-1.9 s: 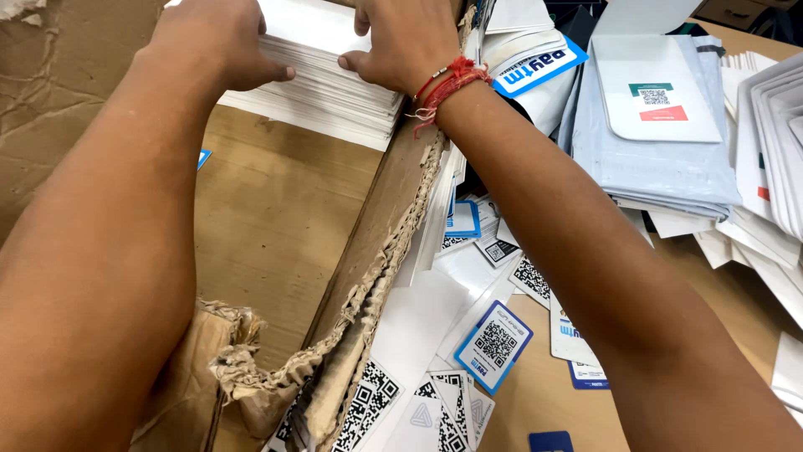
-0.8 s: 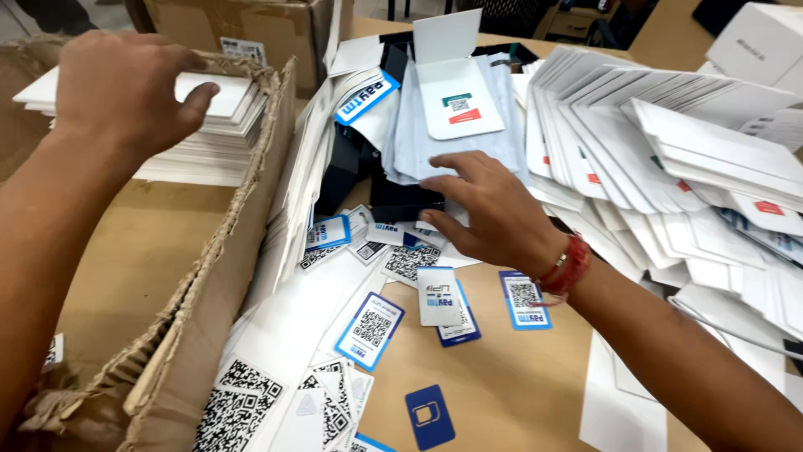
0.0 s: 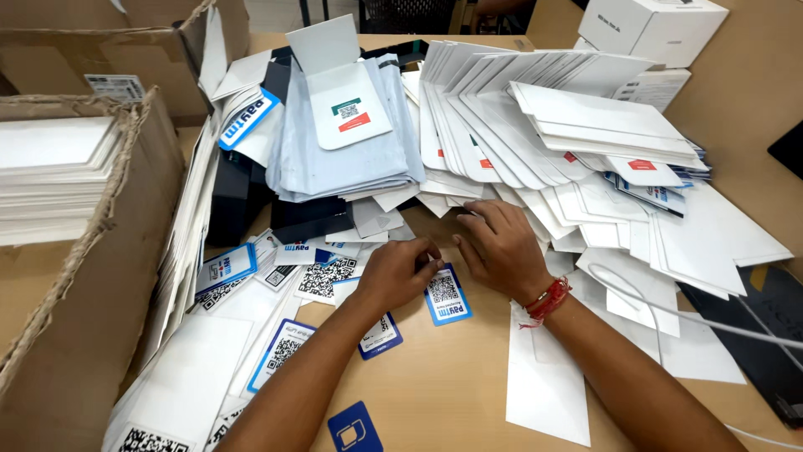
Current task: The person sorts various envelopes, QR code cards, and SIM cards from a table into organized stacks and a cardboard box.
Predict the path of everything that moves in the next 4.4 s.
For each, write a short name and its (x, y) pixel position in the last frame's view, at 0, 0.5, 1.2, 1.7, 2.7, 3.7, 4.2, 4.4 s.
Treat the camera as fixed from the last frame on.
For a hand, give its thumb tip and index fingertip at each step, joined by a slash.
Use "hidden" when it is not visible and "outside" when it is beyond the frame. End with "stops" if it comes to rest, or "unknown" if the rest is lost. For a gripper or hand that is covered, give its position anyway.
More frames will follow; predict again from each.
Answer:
thin bunch of white envelopes: (600, 119) (598, 124) (480, 217) (469, 220) (482, 240) (366, 264) (376, 244) (375, 244)
single white envelope: hidden hidden (587, 111) (536, 127) (534, 155) hidden hidden hidden
left hand: (442, 262)/(433, 259) (440, 269)/(433, 265) (409, 227)/(417, 225) (399, 214)/(415, 221) (405, 231)/(409, 228) (336, 274)/(331, 246) (327, 258)/(314, 225) (326, 252)/(310, 228)
right hand: (460, 236)/(463, 216) (519, 155)/(562, 108) (467, 243)/(460, 186) (499, 185)/(522, 133) (494, 190)/(522, 139) (425, 268)/(437, 249) (412, 255)/(442, 229) (408, 256)/(445, 233)

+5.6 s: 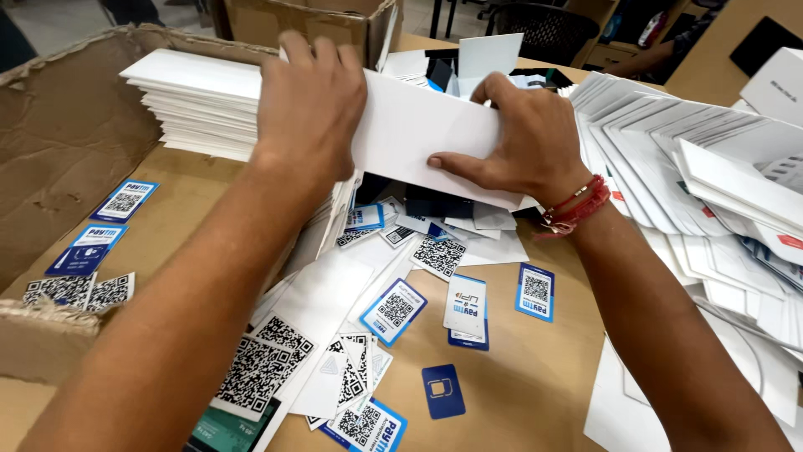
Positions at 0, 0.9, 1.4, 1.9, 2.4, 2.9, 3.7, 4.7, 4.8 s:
thin bunch of white envelopes: (420, 136) (224, 89) (230, 97) (214, 83) (226, 84) stops
thick bunch of white envelopes: (794, 199) (794, 199) (794, 199) (794, 199) (794, 199) (794, 199) (778, 198) (566, 303) (526, 327)
left hand: (327, 158)/(326, 65) (189, 131)/(157, 109) (203, 147)/(167, 114) (228, 154)/(192, 128) (264, 152)/(249, 117) (536, 244)/(531, 224) (543, 289)/(538, 279) (501, 258)/(505, 271) (501, 284)/(500, 286)
right hand: (434, 165)/(479, 110) (229, 106)/(259, 83) (246, 116)/(261, 88) (245, 90)/(258, 74) (371, 185)/(374, 156) (569, 268)/(564, 248) (699, 205)/(749, 162) (488, 348)/(477, 316) (469, 361)/(460, 327)

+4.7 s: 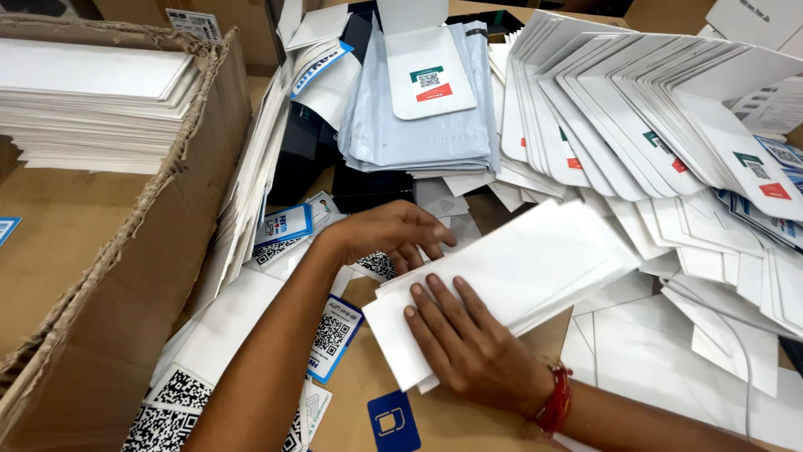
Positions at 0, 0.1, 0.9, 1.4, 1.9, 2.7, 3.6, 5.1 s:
thick bunch of white envelopes: (502, 289) (463, 318) (460, 257) (463, 254) (470, 247) (460, 256) (460, 274) (416, 233)
left hand: (440, 237)/(451, 249) (443, 266)/(448, 265) (455, 284)/(438, 219) (441, 302)/(441, 218) (428, 296)/(453, 227) (429, 295)/(442, 283) (434, 296)/(437, 269) (379, 229)/(367, 207)
right hand: (429, 342)/(414, 308) (409, 359)/(396, 323) (420, 331)/(444, 256) (457, 305)/(466, 225) (469, 290)/(495, 208) (507, 237)/(510, 221) (507, 283)/(500, 230) (488, 236)/(486, 222)

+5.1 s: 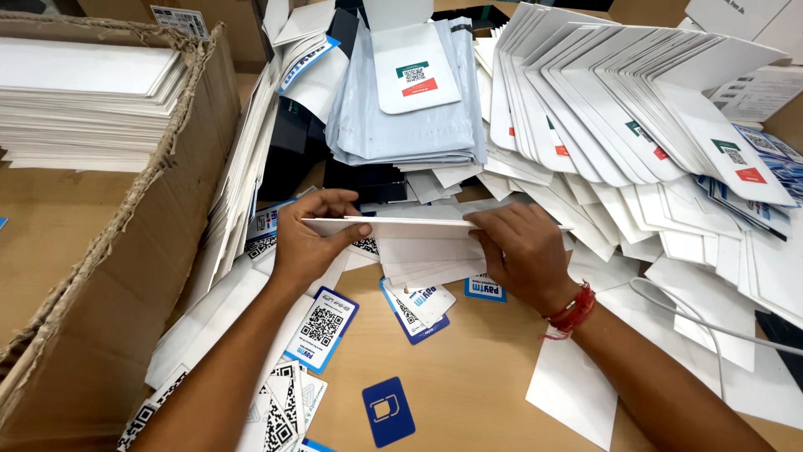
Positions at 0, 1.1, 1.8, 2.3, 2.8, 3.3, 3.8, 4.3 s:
thick bunch of white envelopes: (401, 227) (413, 226) (412, 225) (123, 225) outside (49, 180) (66, 180) (59, 169)
left hand: (367, 226)/(354, 204) (349, 195)/(348, 217) (359, 208)/(319, 193) outside unknown
right hand: (474, 230)/(472, 216) (530, 203)/(495, 224) (496, 220)/(506, 206) (331, 285)/(346, 131) (30, 190)/(24, 85) (119, 207)/(141, 161) (122, 228)/(107, 218) (126, 224)/(119, 199)

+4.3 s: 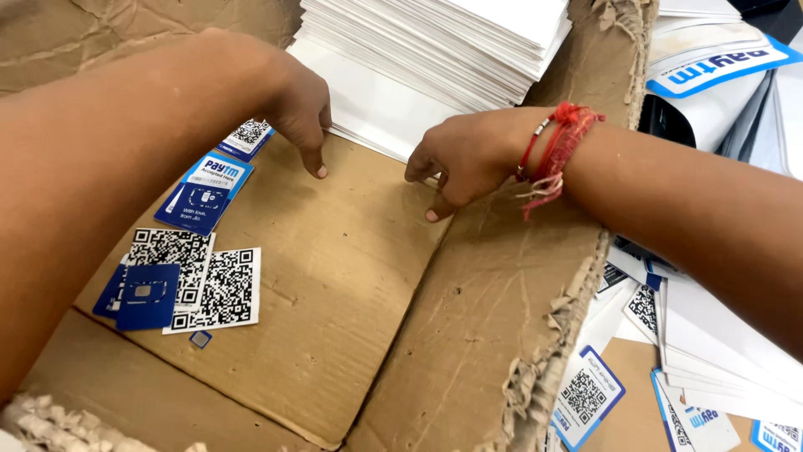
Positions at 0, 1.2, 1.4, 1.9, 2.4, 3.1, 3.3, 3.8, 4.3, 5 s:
thick bunch of white envelopes: (376, 110) (353, 126) stops
small bunch of white envelopes: (734, 345) (734, 345) (687, 357) (681, 358) (673, 372) (669, 364) (669, 362) (644, 339) (648, 352) (702, 352)
left hand: (313, 176)/(310, 139) outside/(790, 445) (783, 446)/(792, 409) outside/(779, 383) outside/(741, 387) outside/(762, 382) outside/(753, 373) outside/(745, 384) outside/(754, 420) (740, 419)/(751, 388)
right hand: (431, 216)/(415, 169) outside outside outside outside outside outside outside outside outside

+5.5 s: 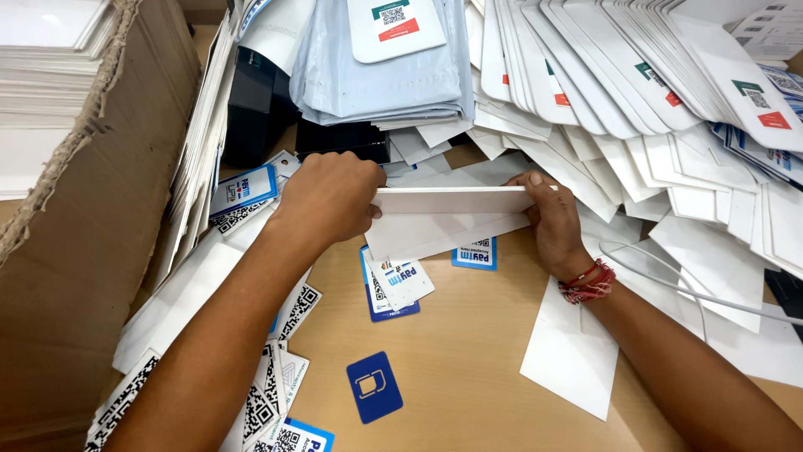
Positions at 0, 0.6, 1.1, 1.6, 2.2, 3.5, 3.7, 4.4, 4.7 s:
small bunch of white envelopes: (445, 200) (428, 195) (425, 187) (410, 157) outside outside outside outside outside
left hand: (372, 218)/(372, 195) (348, 200)/(349, 182) (375, 184)/(354, 165) (347, 138)/(298, 102) outside outside outside outside (1, 215)/outside
right hand: (536, 175)/(504, 194) (542, 175)/(510, 190) (549, 168)/(520, 188) (541, 184)/(524, 175) (80, 233)/(110, 19) (105, 178)/(123, 140) (88, 183)/(94, 149) (84, 217)/(78, 177) (93, 216)/(91, 174)

